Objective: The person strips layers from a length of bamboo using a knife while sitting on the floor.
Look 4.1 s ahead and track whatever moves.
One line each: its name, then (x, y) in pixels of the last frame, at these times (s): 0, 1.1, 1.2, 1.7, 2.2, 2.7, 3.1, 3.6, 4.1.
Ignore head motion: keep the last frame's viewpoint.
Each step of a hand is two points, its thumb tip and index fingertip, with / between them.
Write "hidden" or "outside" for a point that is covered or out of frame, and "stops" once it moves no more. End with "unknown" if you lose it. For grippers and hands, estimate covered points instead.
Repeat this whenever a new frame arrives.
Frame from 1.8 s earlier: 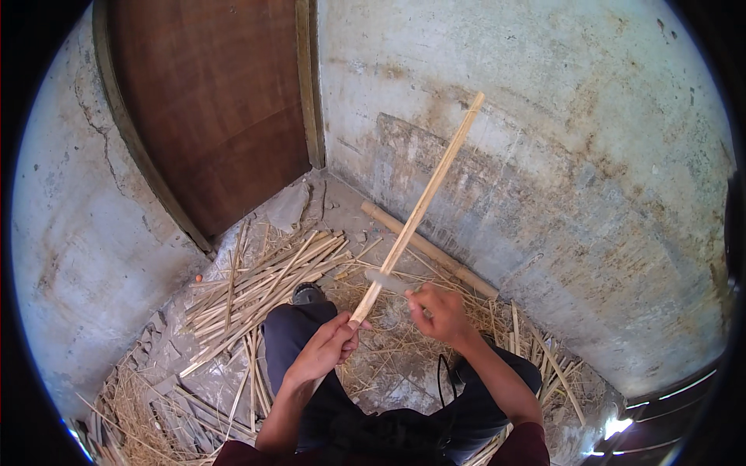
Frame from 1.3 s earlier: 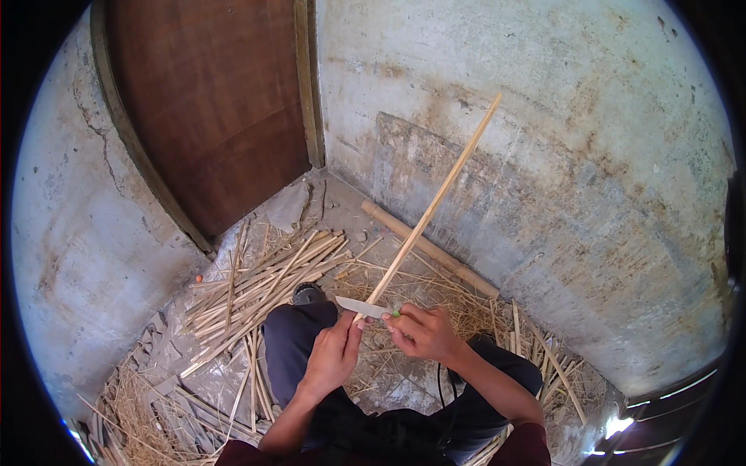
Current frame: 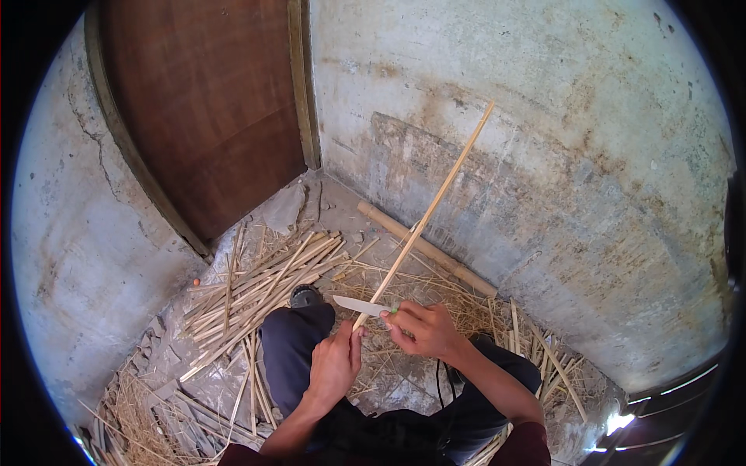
long flat bamboo strip: (413, 236) (433, 247) (432, 247) (425, 251) (430, 279) (390, 275) (401, 249) (424, 215) (423, 216)
green-handled knife: (380, 310) (439, 261) (438, 261) (440, 257) (500, 228) (505, 278) (497, 238) (386, 310) (383, 312)
left hand: (358, 332)/(359, 335) (357, 349)/(349, 351) (355, 350)/(347, 352) (349, 353)/(341, 356) (341, 371)/(334, 373) (315, 371)/(311, 375) (327, 344)/(329, 362) (359, 318)/(362, 342) (356, 320)/(357, 344)
right hand: (393, 324)/(385, 315) (445, 271)/(446, 271) (443, 273)/(444, 273) (446, 265)/(444, 263) (493, 232)/(493, 232) (508, 272)/(510, 274) (491, 239)/(493, 238) (399, 324)/(391, 317) (397, 326)/(387, 319)

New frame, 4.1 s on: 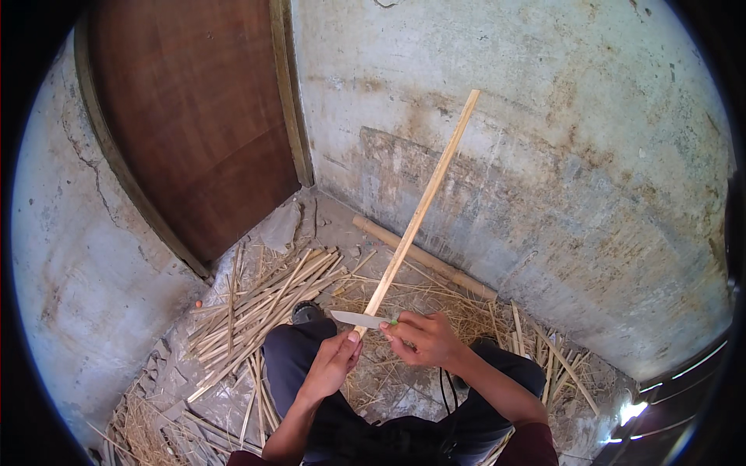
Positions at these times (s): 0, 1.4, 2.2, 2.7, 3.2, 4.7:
long flat bamboo strip: (413, 227) (417, 248) (421, 237) (426, 237) (423, 241) (421, 246)
green-handled knife: (380, 323) (517, 247) (385, 327) (393, 316) (403, 307) (390, 323)
left hand: (354, 332)/(357, 355) (345, 357)/(343, 379) (358, 344)/(356, 360) (360, 348)/(358, 362) (356, 349)/(354, 366) (355, 358)/(351, 366)
right hand: (394, 336)/(384, 329) (503, 239)/(504, 239) (398, 339)/(387, 333) (407, 329)/(397, 320) (417, 318)/(407, 312) (403, 332)/(392, 327)

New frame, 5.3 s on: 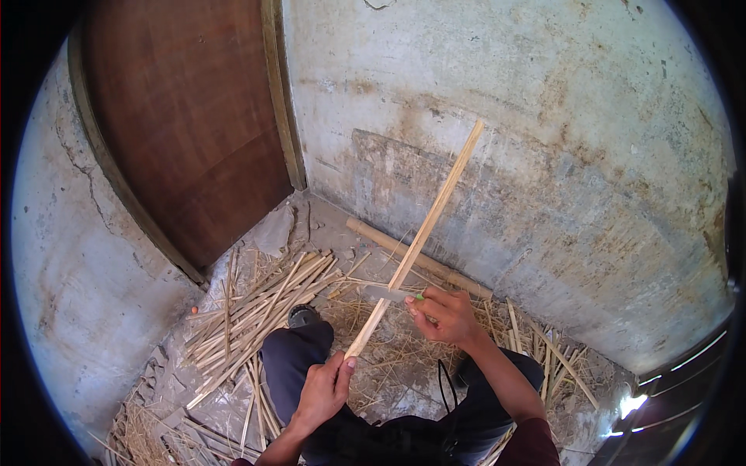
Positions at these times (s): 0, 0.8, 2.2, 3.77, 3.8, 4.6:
long flat bamboo strip: (414, 249) (398, 260) (422, 242) (427, 246) stops
green-handled knife: (404, 297) (479, 253) (382, 340) stops
left hand: (352, 359)/(344, 373) (337, 368)/(336, 382) (362, 359)/(354, 356) (363, 361)/(366, 360) (364, 361)/(365, 360) (359, 363)/(359, 368)
right hand: (417, 311)/(408, 303) (471, 252)/(473, 251) (400, 348)/(386, 344) stops

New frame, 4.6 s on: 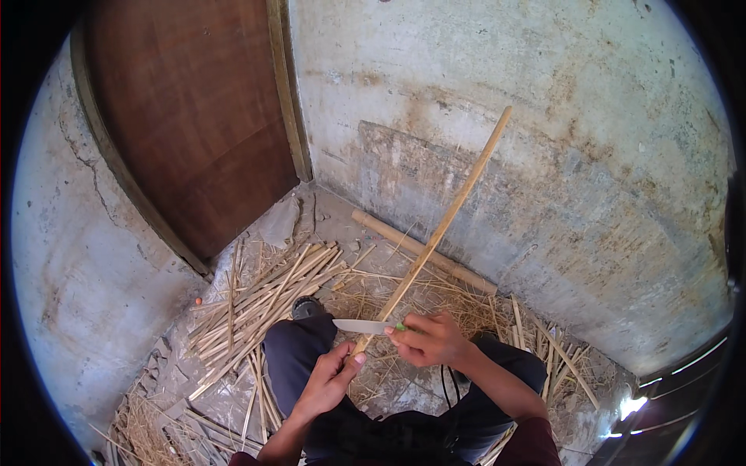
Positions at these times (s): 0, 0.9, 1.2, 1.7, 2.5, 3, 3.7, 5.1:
long flat bamboo strip: (432, 242) (430, 233) (425, 242) (431, 261) (416, 255) (441, 264) (442, 293) (401, 277)
green-handled knife: (385, 329) (392, 320) (462, 252) (455, 252) (510, 239) (455, 263) (521, 227) (437, 256)
left hand: (362, 356)/(362, 361) (364, 350)/(360, 357) (357, 360)/(354, 370) (357, 373)/(350, 380) (351, 364)/(347, 373) (366, 368)/(361, 375) (355, 384)/(350, 388) (408, 298)/(399, 286)
right hand: (400, 338)/(388, 331) (408, 331)/(395, 322) (462, 261)/(460, 254) (462, 264)/(459, 261) (491, 248)/(491, 234) (459, 264)/(456, 256) (515, 225)/(510, 230) (424, 260)/(420, 261)

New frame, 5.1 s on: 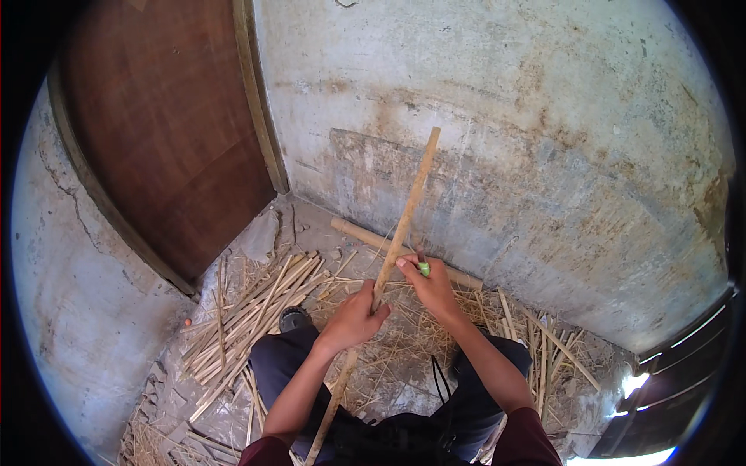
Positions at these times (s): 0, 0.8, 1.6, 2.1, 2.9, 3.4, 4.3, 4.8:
long flat bamboo strip: (381, 282) (389, 290) (390, 297) (384, 333) (380, 275) (386, 285) (392, 284) (390, 298)
green-handled knife: (415, 259) (402, 274) (435, 250) (483, 235) (467, 230) (418, 268) (399, 288) (423, 264)
left hand: (389, 303)/(380, 292) (383, 314)/(378, 308) (383, 331)/(374, 323) (364, 370)/(355, 361) (365, 281)/(376, 312) (379, 290)/(376, 315) (388, 308)/(378, 311) (387, 324)/(375, 326)
right hand: (402, 264)/(399, 265) (409, 277)/(408, 272) (447, 249)/(445, 245) (478, 243)/(480, 242) (455, 246)/(450, 253) (422, 274)/(423, 270) (410, 291)/(406, 286) (430, 266)/(429, 263)

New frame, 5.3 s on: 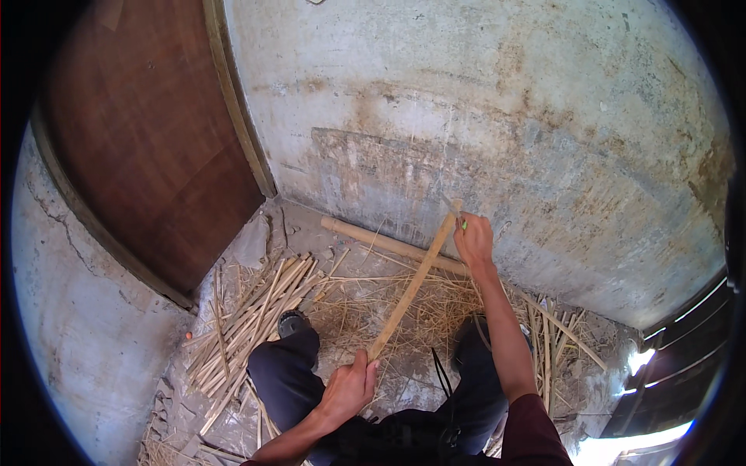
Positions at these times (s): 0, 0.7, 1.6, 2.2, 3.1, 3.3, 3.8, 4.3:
long flat bamboo strip: (385, 334) (366, 291) (376, 289) (380, 321) (382, 298) (389, 293) (411, 297) (407, 269)
green-handled knife: (457, 214) (449, 239) (385, 299) (433, 236) (421, 248) (424, 248) (471, 223) (446, 243)
left hand: (377, 363)/(364, 364) (350, 326)/(349, 352) (369, 328)/(363, 331) (373, 358)/(364, 360) (366, 335)/(366, 354) (368, 334)/(376, 349) (359, 398)/(365, 397) (352, 361)/(345, 383)
right hand: (457, 222)/(456, 223) (442, 237)/(440, 236) (389, 296)/(392, 292) (443, 233)/(440, 228) (399, 260)/(383, 262) (404, 258)/(396, 266) (458, 218)/(448, 228) (436, 251)/(422, 244)

